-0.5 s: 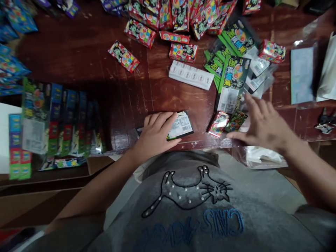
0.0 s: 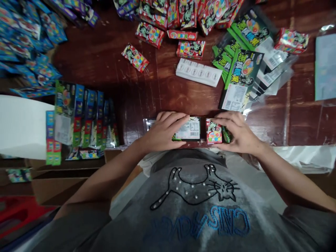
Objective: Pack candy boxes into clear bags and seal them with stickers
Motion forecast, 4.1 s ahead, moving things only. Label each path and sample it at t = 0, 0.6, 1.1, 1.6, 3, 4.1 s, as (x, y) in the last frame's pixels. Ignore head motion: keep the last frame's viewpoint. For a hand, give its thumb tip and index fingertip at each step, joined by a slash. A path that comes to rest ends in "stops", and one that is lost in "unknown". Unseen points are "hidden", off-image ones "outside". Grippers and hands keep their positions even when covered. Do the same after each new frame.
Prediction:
clear bag with green and black card: (178, 129) (180, 125) (180, 125) (185, 121) (182, 128) (191, 128)
red candy box: (214, 131) (197, 122) hidden hidden hidden hidden
green candy box: (227, 134) (207, 120) (201, 121) hidden hidden hidden
white sticker sheet: (198, 72) (198, 72) (198, 72) (198, 72) (198, 72) (191, 74)
left hand: (184, 140)/(191, 117) (182, 137)/(187, 114) (182, 136)/(185, 111) (186, 115)/(176, 92) (180, 116)/(180, 115) (188, 108)/(187, 107)
right hand: (213, 145)/(212, 119) (211, 136)/(207, 105) (205, 134)/(196, 109) (195, 109)/(194, 99) (195, 102)/(194, 103) (188, 72)/(189, 52)

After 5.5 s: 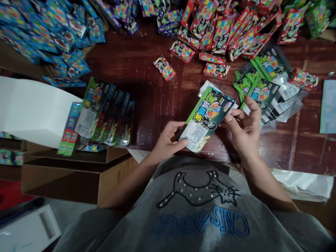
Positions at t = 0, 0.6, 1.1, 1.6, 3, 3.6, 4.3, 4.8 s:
clear bag with green and black card: (206, 118) (204, 139) (202, 148) (202, 149) (85, 95) (101, 113) (121, 122) (121, 122)
white sticker sheet: (206, 88) (206, 88) (206, 88) (228, 86) (233, 86) stops
stack of filled candy bags: (105, 113) (105, 113) (105, 113) (105, 113) (105, 113) (119, 120) (146, 129) (179, 126)
left hand: (190, 140)/(185, 126) (200, 144)/(197, 117) (198, 128)/(197, 125) (199, 133)/(198, 129) unknown
right hand: (224, 118)/(243, 98) (213, 136)/(235, 103) (212, 132)/(230, 98) (219, 129)/(227, 99) (79, 72)/(79, 65) (95, 113)/(99, 101) (131, 128)/(135, 125) (180, 130)/(161, 123)

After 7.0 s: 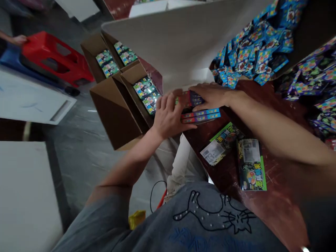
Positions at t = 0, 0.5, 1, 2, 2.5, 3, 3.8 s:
clear bag with green and black card: (219, 144) (219, 144) (222, 142) (242, 150) (231, 147) (179, 62) hidden
filled candy bag with green and black card: (251, 164) (251, 164) (276, 158) (258, 188) (233, 157) (180, 70) hidden
left hand: (197, 124)/(187, 96) (219, 157)/(220, 126) (220, 158)/(220, 144) (238, 161)/(231, 155) (230, 165)/(231, 140) (179, 82)/(176, 59) (250, 151)/(269, 147)
right hand: (192, 110)/(187, 91) (246, 148)/(263, 130) (281, 168)/(258, 143) (265, 191)/(264, 181) (238, 162)/(239, 153) (203, 77)/(189, 56) outside

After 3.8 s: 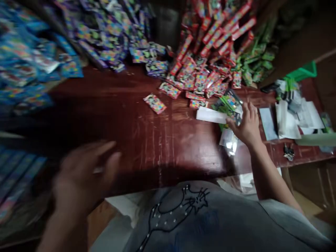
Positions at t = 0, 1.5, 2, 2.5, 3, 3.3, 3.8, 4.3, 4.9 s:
clear bag with green and black card: (230, 133) (181, 150) (170, 154) stops
red candy box: (155, 104) (155, 104) (155, 104) (156, 104) (148, 83) (136, 55) (199, 123) (220, 149) (212, 137)
blue candy box: hidden hidden hidden (56, 60) (111, 91) (168, 124) (178, 137) (178, 121) (187, 140)
purple candy box: hidden hidden hidden hidden hidden hidden (192, 122) (199, 132) (199, 132)
left hand: (120, 154)/(122, 137) (185, 150)/(180, 147) (141, 142)/(117, 134) (80, 75)/(83, 71) (97, 83)/(95, 75) (173, 110)/(176, 113) (179, 129)/(180, 125) (180, 115)/(174, 109) (192, 129)/(188, 120)
right hand: (226, 119)/(241, 103) (197, 143)/(192, 136) (167, 140)/(171, 136) (161, 115)/(150, 99) (152, 96)/(141, 72) (132, 64)/(129, 43) (203, 125)/(184, 120) (215, 157)/(218, 140) (226, 114)/(227, 99)

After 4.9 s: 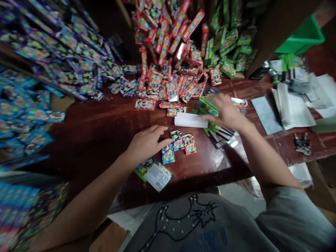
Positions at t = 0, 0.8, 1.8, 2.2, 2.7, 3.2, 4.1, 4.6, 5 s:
clear bag with green and black card: (152, 173) (152, 174) (142, 180) (139, 179) (146, 176) (148, 171) (155, 169) (159, 168) (161, 164)
red candy box: (190, 144) (190, 144) (190, 144) (190, 144) (190, 144) (190, 144) (190, 144) (181, 158) (178, 156)
blue candy box: (168, 153) (168, 153) (162, 151) (164, 165) (161, 170) (168, 159) hidden hidden hidden
purple candy box: (177, 140) (177, 140) (177, 140) (177, 140) (177, 140) (177, 153) hidden hidden hidden
green candy box: hidden (199, 149) (177, 172) stops
left hand: (171, 140)/(168, 131) (144, 183)/(154, 163) (146, 194)/(134, 173) (142, 195)/(130, 172) (148, 190)/(138, 168) (150, 186)/(141, 164) (156, 181)/(148, 159) (160, 181)/(155, 157) (161, 178)/(154, 155)
right hand: (203, 118)/(204, 100) (217, 145)/(207, 142) (159, 163)/(163, 140) (168, 176)/(160, 162) (167, 183)/(152, 163) (184, 156)/(169, 149) (179, 176)/(173, 139) (186, 165)/(176, 151) (197, 171)/(189, 140)

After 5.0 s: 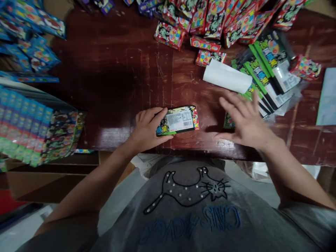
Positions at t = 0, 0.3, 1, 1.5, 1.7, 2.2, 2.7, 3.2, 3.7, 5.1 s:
clear bag with green and black card: (174, 121) (185, 125) (186, 126) (201, 132) (200, 136) (200, 132) stops
red candy box: (195, 118) (205, 123) hidden hidden hidden hidden hidden hidden hidden hidden
green candy box: (229, 120) (216, 125) (211, 124) hidden hidden hidden hidden hidden hidden hidden
left hand: (171, 135)/(168, 110) (179, 137)/(180, 112) (181, 138)/(181, 114) (197, 123)/(194, 102) (194, 125)/(192, 113) (193, 112)/(193, 104) (197, 111)/(196, 111) (195, 116)/(194, 114) (193, 107)/(192, 111) (193, 114)/(194, 114)
right hand: (215, 138)/(219, 100) (221, 136)/(217, 116) (213, 132)/(204, 115) (211, 117)/(211, 108) (212, 122)/(215, 109) (215, 119)/(213, 109) (209, 109)/(211, 112) (211, 115)/(211, 117) (209, 109)/(209, 113) (218, 109)/(221, 92)

